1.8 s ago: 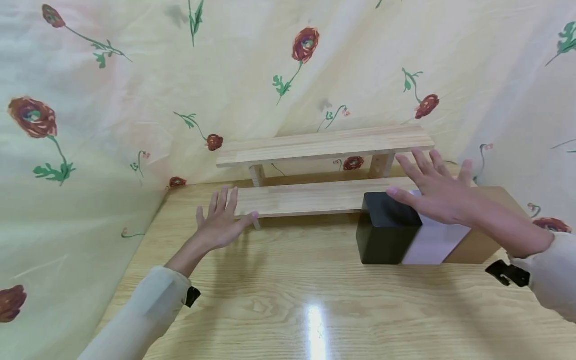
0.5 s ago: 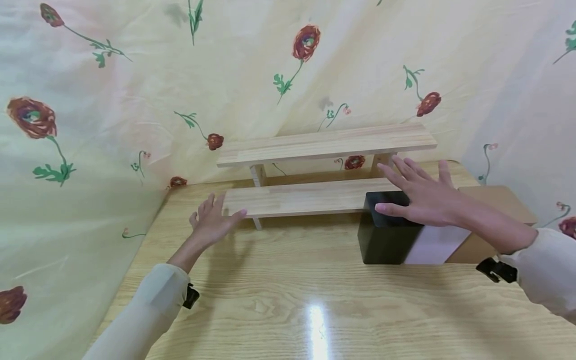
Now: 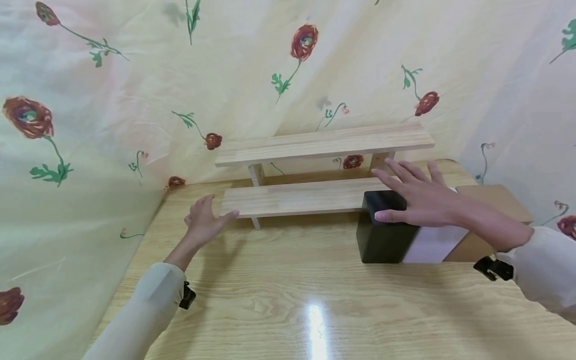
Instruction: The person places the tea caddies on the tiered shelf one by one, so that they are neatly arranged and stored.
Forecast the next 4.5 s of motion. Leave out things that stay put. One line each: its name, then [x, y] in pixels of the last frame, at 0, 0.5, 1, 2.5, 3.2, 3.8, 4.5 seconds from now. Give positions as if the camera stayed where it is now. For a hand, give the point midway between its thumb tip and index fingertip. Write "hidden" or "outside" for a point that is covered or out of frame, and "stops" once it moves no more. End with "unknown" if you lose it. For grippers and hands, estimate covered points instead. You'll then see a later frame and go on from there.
black tea caddy: [386, 228] [386, 228] [386, 228] [387, 234] [385, 231] [373, 226] [357, 220]
left hand: [234, 202] [224, 206] [227, 211] [235, 214] [236, 214] unknown
right hand: [385, 192] [384, 206] [385, 214] [385, 222] [381, 217] [367, 212] [349, 207]

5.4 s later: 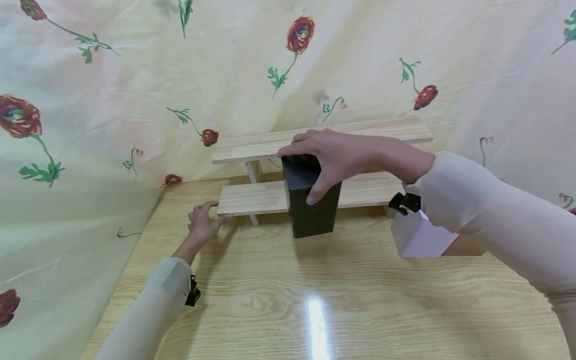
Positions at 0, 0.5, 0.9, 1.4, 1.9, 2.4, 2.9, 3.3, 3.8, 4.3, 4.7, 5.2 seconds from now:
black tea caddy: [312, 195] [290, 184] [280, 174] [271, 171] [268, 176] stops
right hand: [300, 179] [278, 168] [269, 157] [262, 154] [260, 161] [260, 161] [259, 161] [259, 159] [279, 148] [307, 153] [329, 160] [349, 166]

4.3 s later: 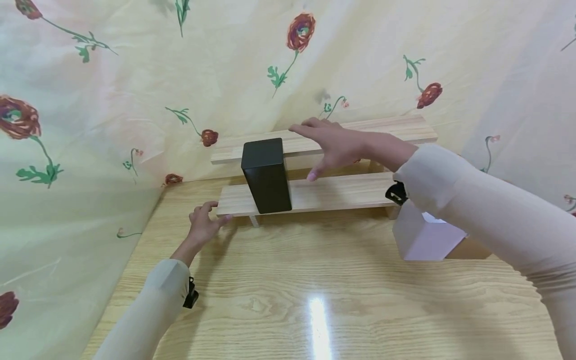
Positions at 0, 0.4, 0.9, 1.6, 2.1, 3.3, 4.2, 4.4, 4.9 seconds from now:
right hand: [307, 153] [330, 161] [350, 166] [374, 186] [404, 200] [434, 212] [432, 212] [432, 212] [428, 215]

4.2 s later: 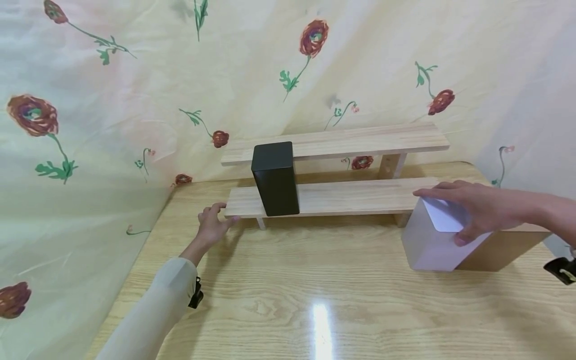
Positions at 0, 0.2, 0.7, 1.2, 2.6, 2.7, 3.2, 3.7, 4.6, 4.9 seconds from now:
white tea caddy: [445, 231] [444, 232] [443, 232] [434, 226] [401, 207] [397, 205] [383, 195] [376, 181] [353, 168] [349, 170]
right hand: [443, 219] [443, 220] [439, 222] [430, 214] [394, 191] [391, 190] [379, 180] [371, 164] [348, 149] [344, 149]

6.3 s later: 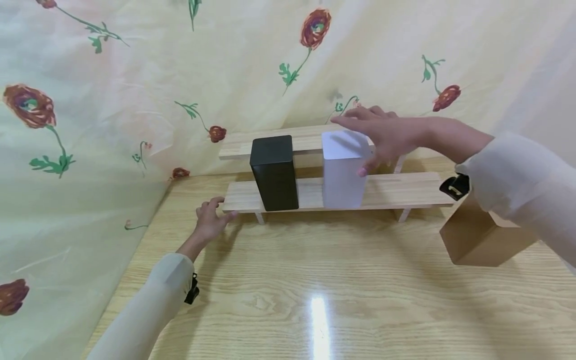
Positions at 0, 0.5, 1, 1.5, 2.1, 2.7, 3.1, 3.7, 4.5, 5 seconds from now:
gold tea caddy: [487, 230] [487, 230] [487, 230] [487, 230] [487, 230] [487, 230] [498, 232] [494, 236] [488, 244] [483, 233]
right hand: [353, 148] [375, 161] [398, 177] [439, 188] [482, 196] [501, 210] [492, 209] [498, 209] [490, 212] [483, 205]

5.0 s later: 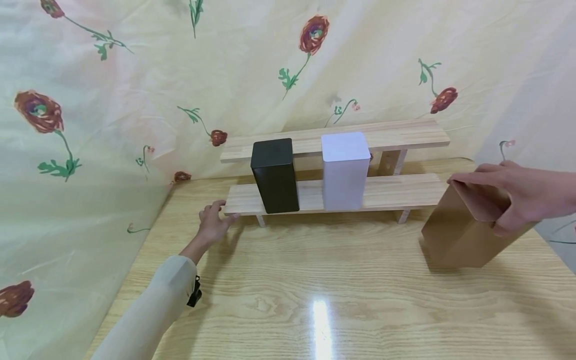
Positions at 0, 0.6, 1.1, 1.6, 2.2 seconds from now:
gold tea caddy: [475, 222] [466, 196] [453, 178] [433, 170] [419, 172]
right hand: [482, 205] [478, 177] [463, 158] [442, 147] [425, 150]

